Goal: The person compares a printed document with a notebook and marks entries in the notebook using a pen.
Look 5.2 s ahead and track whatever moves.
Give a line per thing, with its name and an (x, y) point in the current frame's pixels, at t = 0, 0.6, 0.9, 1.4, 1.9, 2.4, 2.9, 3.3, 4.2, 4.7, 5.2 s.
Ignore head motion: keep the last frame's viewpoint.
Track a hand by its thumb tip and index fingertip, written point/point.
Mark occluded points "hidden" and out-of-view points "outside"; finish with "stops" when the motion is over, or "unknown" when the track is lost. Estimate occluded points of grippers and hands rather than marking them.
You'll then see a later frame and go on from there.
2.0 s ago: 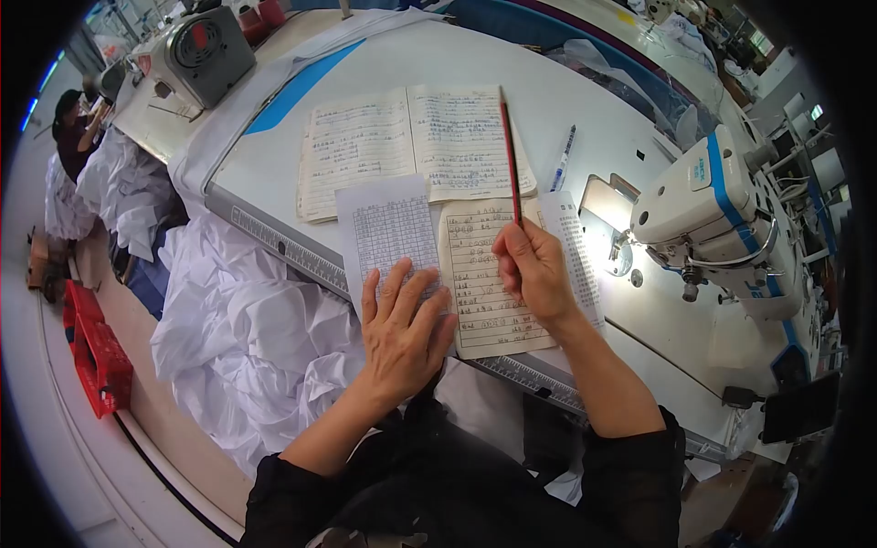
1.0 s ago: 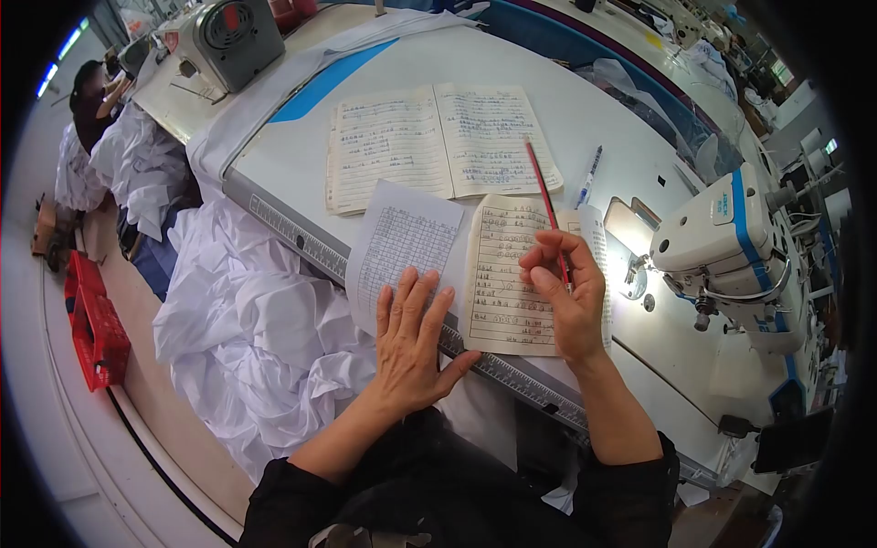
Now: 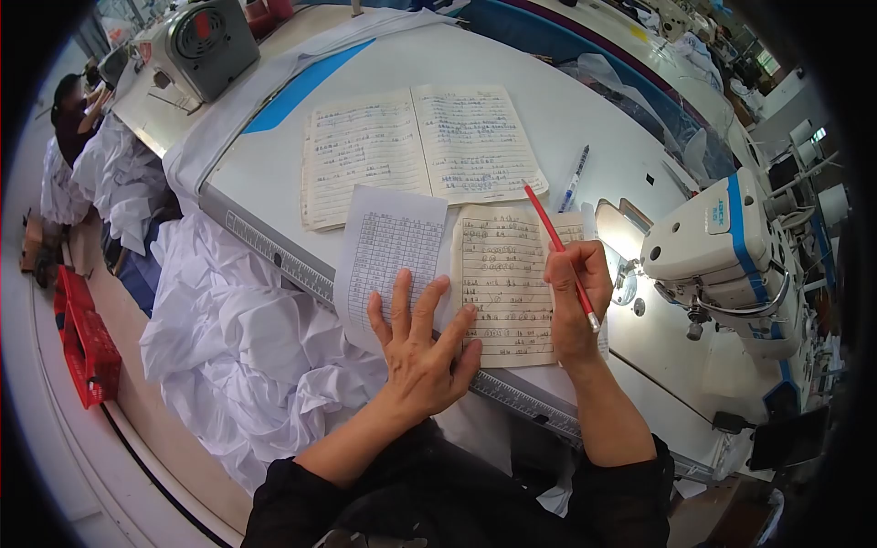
red pencil: (563, 255) (599, 314) (648, 378) (649, 335) stops
blue ballpoint pen: (575, 178) (575, 178) (575, 178) (575, 178) (567, 180) (600, 137) outside hidden (612, 306) (524, 309) (467, 310)
left hand: (471, 343)/(470, 312) (471, 345)/(469, 313) (471, 345)/(470, 313) (469, 347)/(470, 312) (471, 346)/(470, 310) (472, 346)/(472, 311) (469, 345)/(471, 311) (467, 345)/(471, 310) (478, 340)/(477, 306) (477, 342)/(478, 308) (461, 346)/(452, 311)
right hand: (555, 261)/(557, 262) (578, 336)/(583, 329) (640, 391)/(640, 382) (592, 324)/(584, 300) (577, 192)/(560, 178) (587, 114)/(586, 108) unknown

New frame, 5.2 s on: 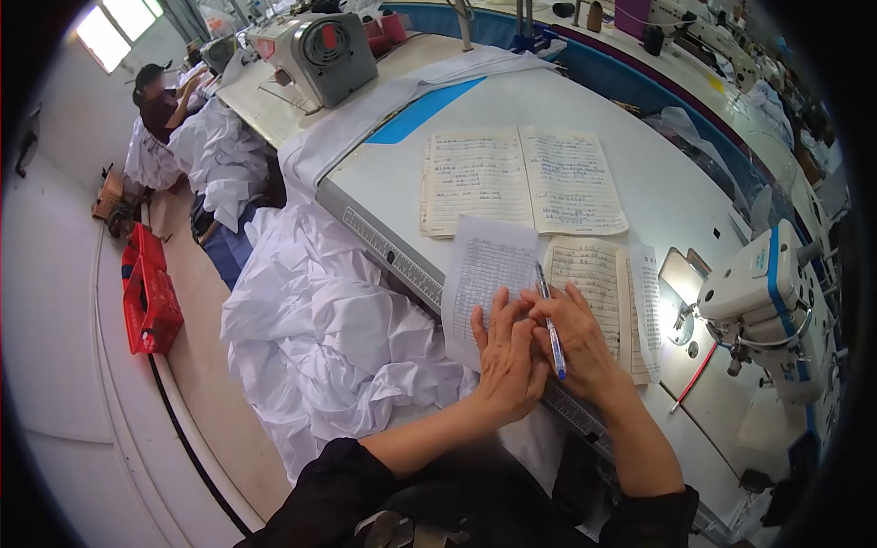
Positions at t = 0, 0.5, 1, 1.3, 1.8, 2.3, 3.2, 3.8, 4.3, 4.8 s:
blue ballpoint pen: (551, 323) (562, 313) (602, 295) (642, 298) (649, 310) (639, 297) (635, 300) (642, 276) (661, 275) (633, 298)
printed table sheet: (489, 285) (493, 275) stops
left hand: (538, 356)/(537, 324) (528, 336)/(532, 311) (554, 346)/(555, 313) (552, 346)/(553, 314) (551, 348)/(554, 314) (552, 349)/(555, 316) (550, 351)/(556, 317) (542, 345)/(552, 322) stops
right hand: (537, 332)/(535, 312) (546, 321)/(549, 310) (593, 297)/(579, 282) (635, 275)/(628, 294) (615, 284)/(594, 299) (598, 277)/(605, 303) (593, 282)/(596, 297) (613, 271)/(618, 276) (641, 269)/(646, 273) (605, 278)/(605, 264)

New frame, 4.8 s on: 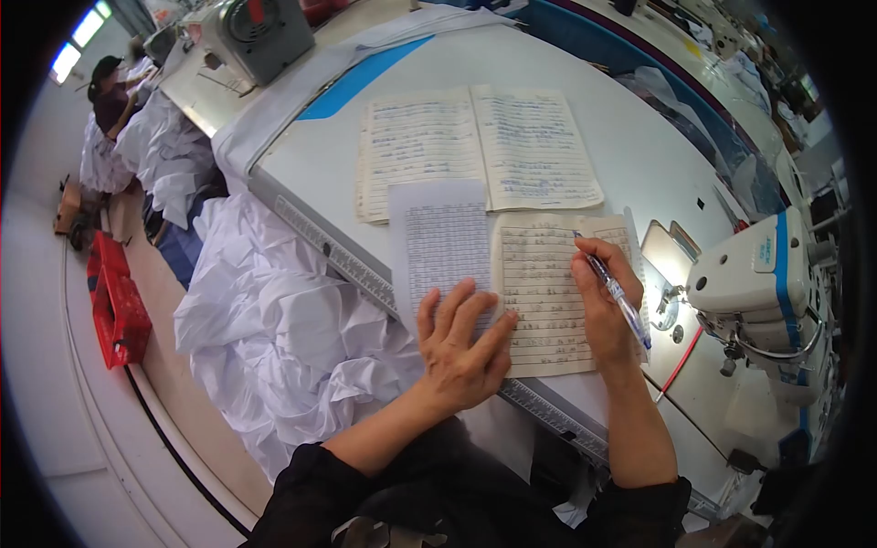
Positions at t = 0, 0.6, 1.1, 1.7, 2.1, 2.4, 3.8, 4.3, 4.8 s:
printed table sheet: (441, 256) (440, 258) (442, 251) (440, 237) stops
left hand: (501, 346)/(511, 314) (500, 343)/(511, 314) (498, 341)/(511, 313) (479, 313)/(482, 296) (493, 347)/(504, 327) (514, 369)/(521, 340) (515, 368)/(520, 342) unknown
right hand: (578, 262)/(578, 245) (576, 261)/(576, 246) (591, 252)/(591, 235) (597, 251)/(595, 234) (590, 256)/(590, 237) (581, 259)/(580, 244) (578, 266)/(575, 251) stops

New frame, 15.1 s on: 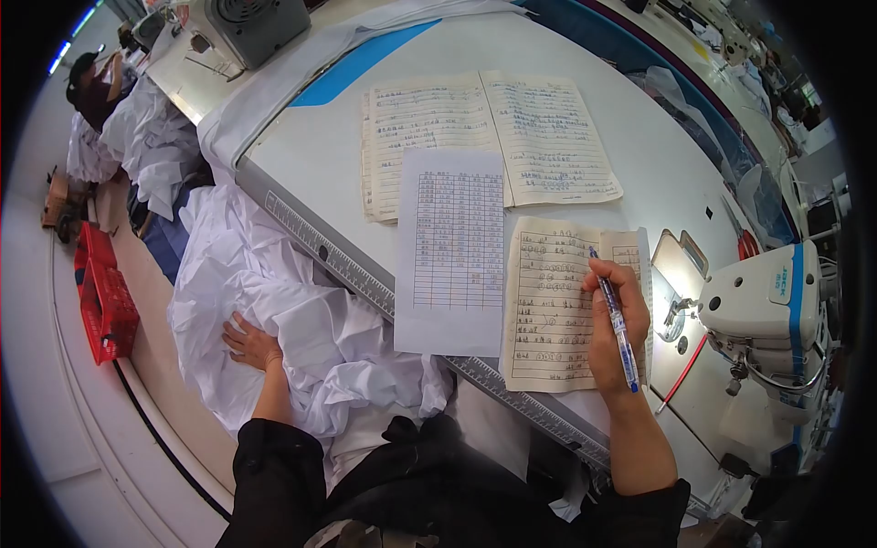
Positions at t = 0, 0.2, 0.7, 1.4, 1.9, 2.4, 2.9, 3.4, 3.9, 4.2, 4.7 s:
blue ballpoint pen: (617, 319) (616, 319) (617, 319) (628, 311) (642, 305) (646, 302) stops
right hand: (599, 294)/(592, 265) (599, 294)/(592, 264) (597, 291)/(591, 265) (605, 288)/(601, 257) (615, 281)/(617, 251) (624, 278)/(623, 247) stops

